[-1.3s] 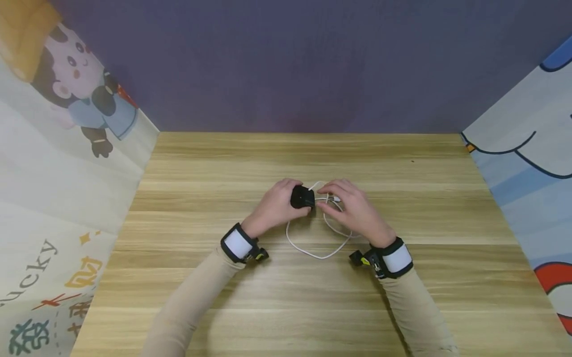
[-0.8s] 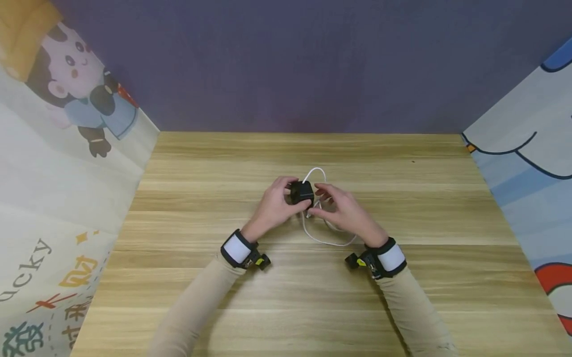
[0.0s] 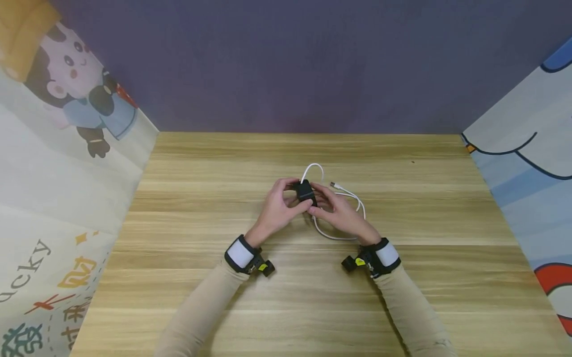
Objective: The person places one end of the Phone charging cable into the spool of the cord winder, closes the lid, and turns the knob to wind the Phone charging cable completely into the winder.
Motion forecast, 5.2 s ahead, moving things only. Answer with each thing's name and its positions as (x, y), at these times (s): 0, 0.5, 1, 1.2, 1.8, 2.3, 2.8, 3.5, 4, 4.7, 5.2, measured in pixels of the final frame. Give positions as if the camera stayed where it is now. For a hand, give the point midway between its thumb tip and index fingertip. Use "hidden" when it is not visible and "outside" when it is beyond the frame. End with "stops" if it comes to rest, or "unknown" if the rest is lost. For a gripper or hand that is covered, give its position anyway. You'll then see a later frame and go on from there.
black cord winder: (305, 193) (306, 197) (306, 201) (306, 203) (305, 208) (304, 209) (306, 209) (304, 208) (304, 202) (307, 191) (312, 183)
white phone charging cable: (347, 194) (350, 190) (352, 191) (352, 191) (353, 188) (352, 188) (353, 188) (351, 188) (347, 190) (355, 180) (340, 203)
left hand: (307, 191) (304, 190) (309, 199) (306, 203) (302, 211) (301, 212) (305, 212) (304, 212) (306, 207) (308, 193) (314, 182)
right hand: (313, 196) (313, 199) (313, 202) (313, 204) (310, 209) (310, 210) (310, 210) (309, 211) (310, 207) (316, 194) (321, 184)

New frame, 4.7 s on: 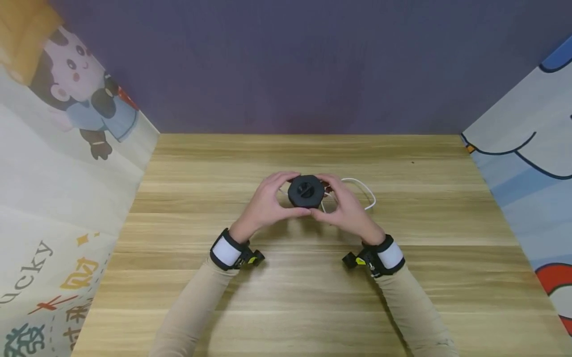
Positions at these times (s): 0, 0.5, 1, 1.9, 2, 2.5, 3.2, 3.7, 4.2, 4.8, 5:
white phone charging cable: (353, 180) (338, 203) (352, 175) (302, 236) (302, 235) (302, 235) (302, 231) (301, 218) stops
left hand: (307, 194) (312, 183) stops
right hand: (314, 194) (319, 185) (318, 186) (320, 178) (317, 181) (312, 186) (311, 187) (315, 186) stops

